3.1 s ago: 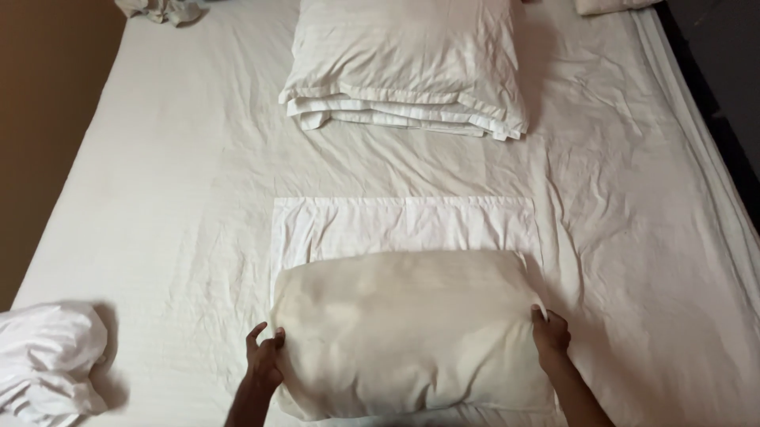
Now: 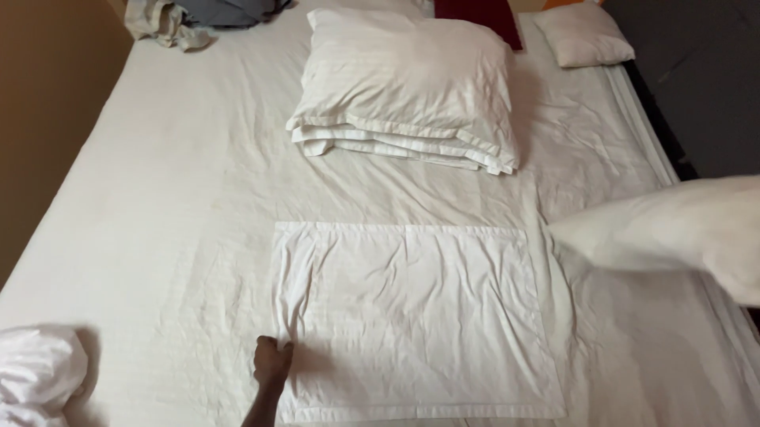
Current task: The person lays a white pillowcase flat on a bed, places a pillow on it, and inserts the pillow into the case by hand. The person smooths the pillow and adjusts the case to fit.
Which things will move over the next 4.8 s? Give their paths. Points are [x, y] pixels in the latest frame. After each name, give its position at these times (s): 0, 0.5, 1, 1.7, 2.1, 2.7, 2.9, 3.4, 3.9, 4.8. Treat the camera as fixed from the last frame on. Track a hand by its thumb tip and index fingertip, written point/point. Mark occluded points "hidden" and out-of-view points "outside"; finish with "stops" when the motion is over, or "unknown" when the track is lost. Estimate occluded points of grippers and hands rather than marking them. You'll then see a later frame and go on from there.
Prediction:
white striped pillowcase: [413, 318] [412, 325] [410, 333] [443, 326] [440, 311] [362, 269] [332, 258] [332, 257] [306, 270] [212, 229]
left hand: [292, 345]/[273, 340] [283, 329]/[280, 336] [270, 332]/[276, 337] [345, 320]/[351, 321] [296, 261]/[276, 261] [46, 283]/[62, 270] [54, 300]/[68, 275] [66, 347]/[57, 316] [14, 364]/[22, 341] outside

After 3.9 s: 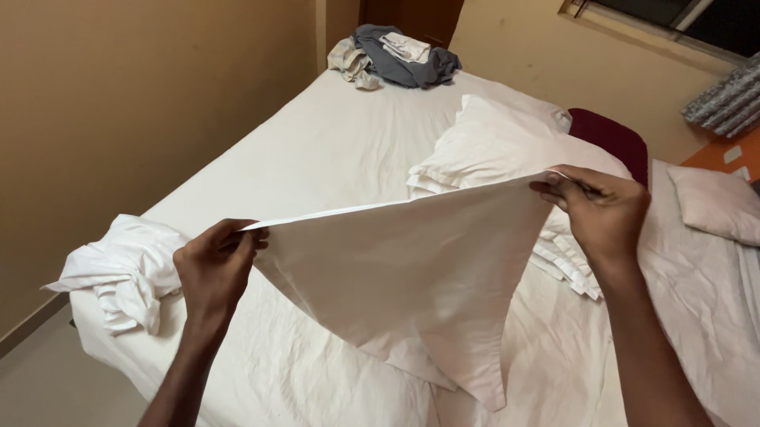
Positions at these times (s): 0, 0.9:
white striped pillowcase: [404, 279] [351, 208]
left hand: [249, 233]/[257, 222] [182, 146]/[169, 128]
right hand: [561, 173]/[556, 167] [515, 36]/[511, 35]

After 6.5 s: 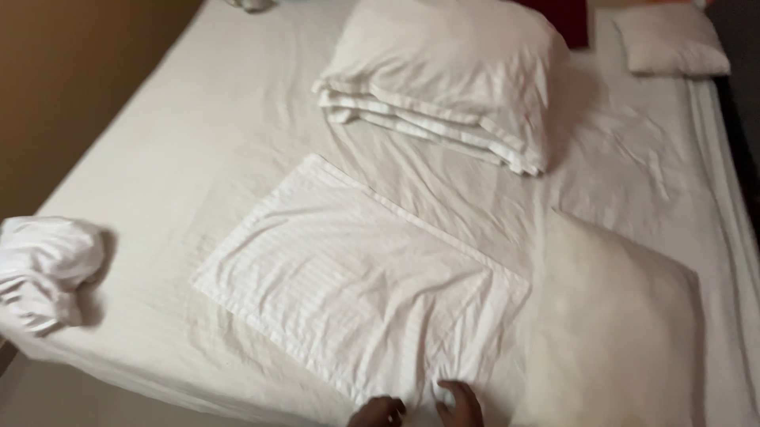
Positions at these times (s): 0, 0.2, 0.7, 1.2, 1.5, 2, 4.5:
beige uncovered pillow: [613, 330] [613, 330] [613, 330] [613, 330] [613, 330] [613, 330] [603, 386]
white striped pillowcase: [362, 285] [349, 284] [357, 282] [358, 281] [351, 286] [353, 285] [343, 287]
right hand: [440, 401]/[441, 378] [432, 397]/[433, 377] [426, 363]/[428, 360] [418, 365]/[421, 363] [424, 367]/[429, 365] [425, 367]/[426, 375] outside

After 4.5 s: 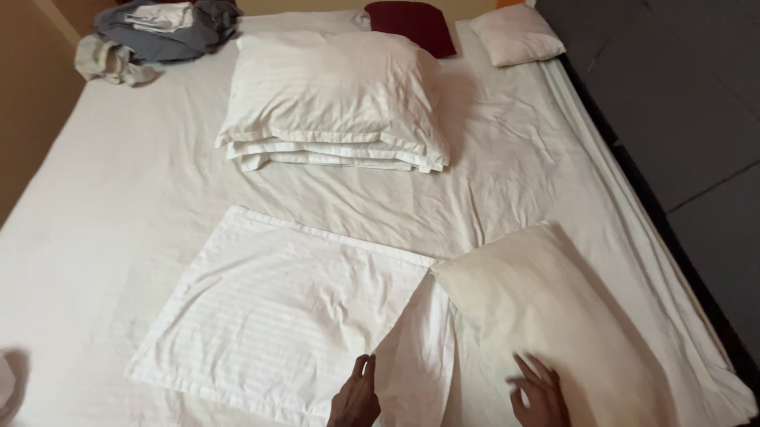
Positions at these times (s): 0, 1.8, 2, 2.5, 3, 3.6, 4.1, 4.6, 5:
beige uncovered pillow: [546, 330] [521, 356] [502, 349] [485, 350] [488, 359] [501, 344] [508, 348] [510, 348] [504, 340]
white striped pillowcase: [297, 320] [293, 314] [297, 308] [299, 309] [296, 310] [285, 310] [299, 306] stops
left hand: [363, 397]/[367, 357] [369, 382]/[380, 381] [368, 384]/[381, 378] [365, 384]/[385, 366] [370, 379]/[388, 360] [366, 382]/[383, 361] [369, 380]/[388, 368] [377, 374]/[387, 363] [374, 382]/[381, 346]
right hand: [521, 405]/[514, 396] [522, 399]/[517, 384] [525, 347]/[523, 331] [506, 351]/[521, 307] [526, 336]/[513, 311] [472, 303]/[453, 282] [511, 301]/[498, 292] [511, 301]/[491, 275] [524, 292]/[520, 267]

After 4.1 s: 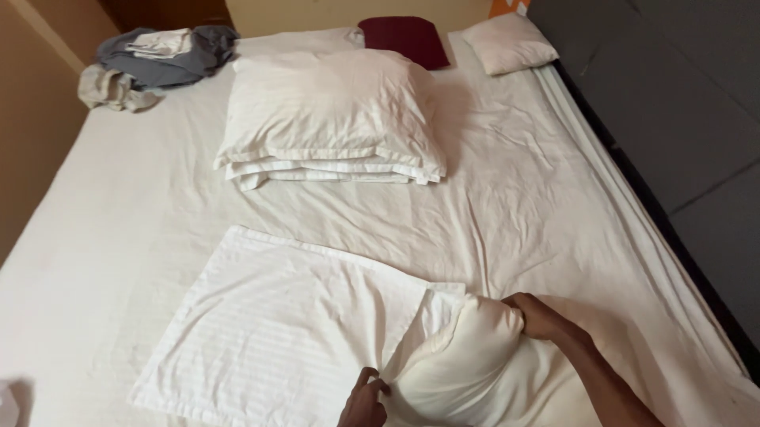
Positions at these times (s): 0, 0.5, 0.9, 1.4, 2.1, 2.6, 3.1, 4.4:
beige uncovered pillow: [511, 368] [514, 367] [508, 358] [524, 369] [535, 375] [531, 369] [529, 364] [541, 365]
left hand: [369, 407]/[388, 393] [377, 400]/[387, 388] [374, 409]/[380, 370] [380, 395]/[386, 344] [380, 393]/[384, 351] [385, 397]/[380, 358] [383, 398]/[377, 359] [377, 397]/[387, 345]
right hand: [511, 318]/[498, 310] [512, 318]/[490, 292] [524, 308]/[520, 282] [497, 326]/[485, 311] [445, 421]/[435, 350] [448, 416]/[431, 343] [462, 382]/[442, 343] [458, 333]/[455, 318]

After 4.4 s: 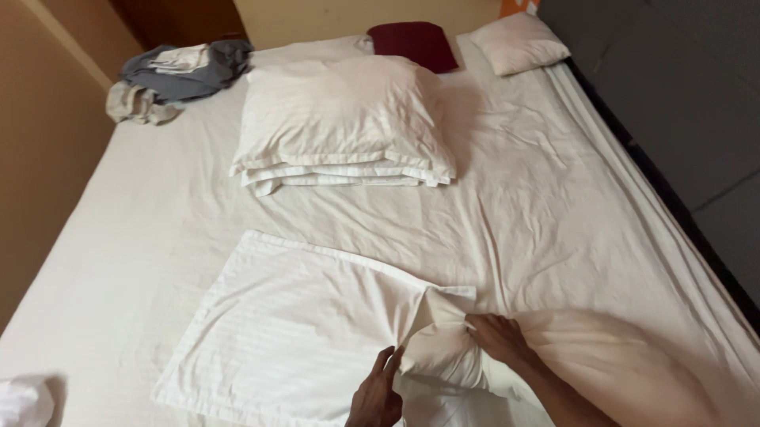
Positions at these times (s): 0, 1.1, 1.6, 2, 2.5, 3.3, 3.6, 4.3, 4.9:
beige uncovered pillow: [556, 368] [524, 366] [518, 361] [517, 366] [522, 359] [500, 334] [468, 322] [499, 342] [515, 353]
white striped pillowcase: [309, 332] [309, 332] [304, 326] [300, 326] [308, 328] [311, 314] [304, 322] stops
left hand: [386, 396]/[397, 345] [385, 386]/[389, 332] [379, 348]/[380, 329] [384, 336]/[390, 302] [398, 390]/[402, 361] [396, 361]/[400, 357] [396, 355]/[393, 362] [394, 367]/[402, 342] [405, 377]/[403, 372]
right hand: [469, 334]/[467, 319] [428, 361]/[424, 346] [435, 375]/[427, 356] [429, 383]/[424, 360] [428, 394]/[416, 369] [452, 338]/[451, 281] [441, 340]/[438, 289] [452, 363]/[449, 341] [444, 425]/[441, 391]

